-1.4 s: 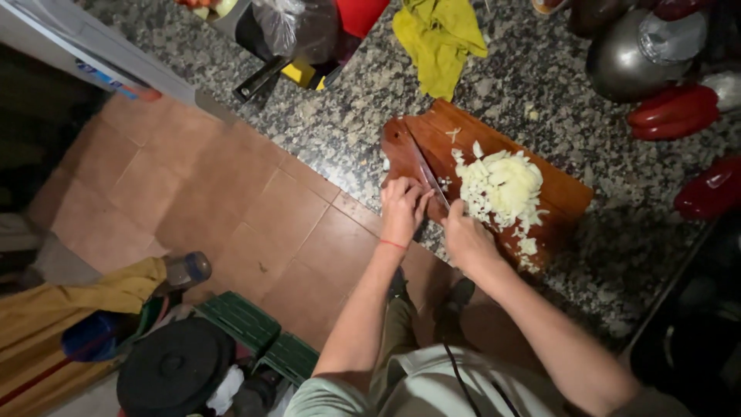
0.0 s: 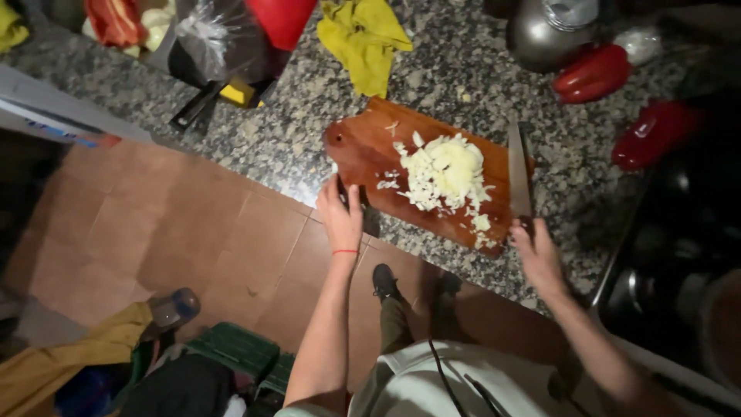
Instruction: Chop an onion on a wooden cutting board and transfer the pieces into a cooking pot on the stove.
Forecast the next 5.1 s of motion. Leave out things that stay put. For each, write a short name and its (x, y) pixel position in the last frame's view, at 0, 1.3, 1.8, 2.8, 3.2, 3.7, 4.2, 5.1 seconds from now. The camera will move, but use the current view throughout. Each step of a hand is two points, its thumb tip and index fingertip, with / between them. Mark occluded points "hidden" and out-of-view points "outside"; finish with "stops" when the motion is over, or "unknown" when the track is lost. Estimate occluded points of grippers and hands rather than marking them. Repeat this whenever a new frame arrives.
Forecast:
wooden cutting board: (423, 176) (436, 215) (490, 216) outside outside outside outside outside
pile of chopped onion: (445, 174) (458, 213) (514, 213) outside outside outside outside outside
large chef's knife: (519, 183) (545, 217) (674, 219) outside outside outside outside outside
left hand: (352, 186)/(336, 174) (418, 252)/(418, 246) (458, 259)/(464, 258) outside outside outside outside outside
right hand: (518, 229)/(517, 224) (551, 271)/(567, 254) (710, 299)/(705, 278) outside outside outside outside outside

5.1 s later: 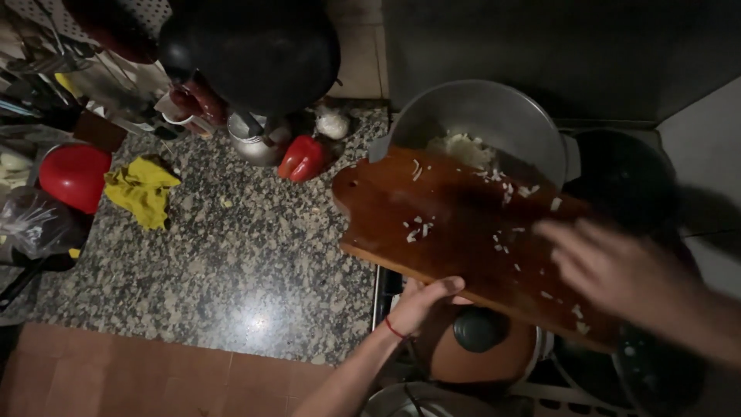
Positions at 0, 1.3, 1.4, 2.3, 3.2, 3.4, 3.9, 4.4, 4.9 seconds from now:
wooden cutting board: (475, 241) (435, 237) (435, 241) (406, 227) (410, 238) (384, 249) (277, 270) (170, 277) (147, 274)
large chef's knife: (509, 214) (524, 180) (519, 172) hidden (548, 178) (534, 161) (539, 173) (488, 210) (230, 269)
left hand: (455, 280)/(453, 261) (410, 285)/(421, 276) (409, 285)/(421, 281) (382, 281)/(392, 267) (379, 298)/(389, 287) (354, 316)/(367, 294) (247, 344)/(255, 301) (136, 340)/(150, 338) (99, 323)/(107, 322)
right hand: (568, 259)/(555, 228) (583, 229)/(561, 195) (583, 205)/(568, 177) (662, 296)/(627, 265) (602, 221)/(582, 187) (581, 194)/(571, 157) (595, 201)/(575, 187) (508, 244)/(505, 205) (254, 314)/(268, 290)

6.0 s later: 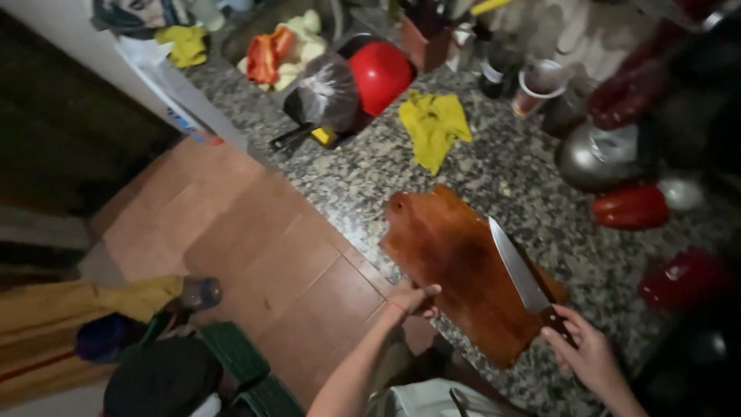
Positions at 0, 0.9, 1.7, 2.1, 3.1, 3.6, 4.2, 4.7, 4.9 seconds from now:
wooden cutting board: (472, 272) (659, 313) stops
large chef's knife: (521, 276) (573, 256) (661, 264) (652, 243) (677, 253) (633, 229) (488, 208) (512, 211) (539, 249)
small narrow knife: hidden hidden hidden hidden (376, 79) (411, 244) (490, 272) (505, 267) (516, 279)
left hand: (437, 287)/(434, 291) (373, 194)/(371, 190) (378, 91)/(371, 82) (357, 129)/(356, 125) (360, 65)/(353, 61) (429, 288)/(433, 264) (487, 303)/(498, 314) (495, 292)/(506, 319) (502, 300)/(510, 321)
right hand: (543, 324)/(549, 310) (599, 305)/(609, 294) (694, 328)/(700, 310) (684, 309)/(696, 285) outside (663, 294)/(670, 287) (518, 240)/(522, 247) (538, 243)/(544, 250) (570, 279)/(570, 282)

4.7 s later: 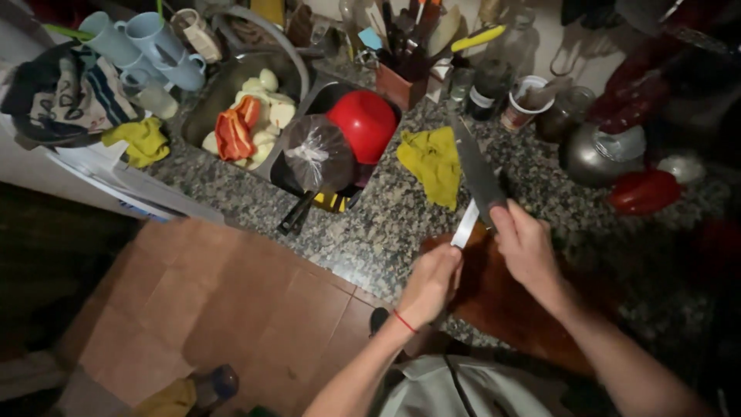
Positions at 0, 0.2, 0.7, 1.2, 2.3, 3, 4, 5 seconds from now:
large chef's knife: (479, 176) (490, 216) (485, 223) (491, 227) (488, 224) (509, 250) (469, 240) (476, 235)
small narrow knife: (465, 226) (472, 238) (461, 233) (465, 232) (445, 229) (455, 228) (441, 224) (432, 217)
left hand: (451, 247)/(452, 274) (456, 255)/(455, 276) (452, 256)/(450, 273) (456, 255)/(452, 274) (431, 253)/(430, 259) (438, 257)/(439, 272) (435, 251)/(436, 265) (429, 244)/(431, 253)
right hand: (496, 210)/(495, 218) (512, 246)/(507, 250) (506, 251)/(501, 247) (511, 255)/(505, 262) (518, 253)/(513, 275) (531, 283)/(534, 274) (491, 271)/(494, 261) (497, 252)/(509, 277)

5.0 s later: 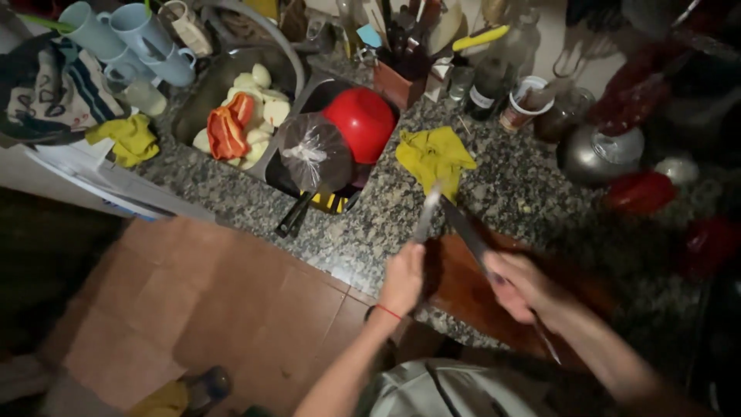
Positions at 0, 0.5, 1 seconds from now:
large chef's knife: (469, 237) (447, 188) (482, 250)
small narrow knife: (425, 220) (449, 240) (426, 223)
left hand: (422, 247)/(424, 256) (442, 266)/(442, 279) (415, 253)/(418, 270)
right hand: (489, 254)/(501, 280) (468, 218)/(468, 228) (502, 276)/(503, 271)

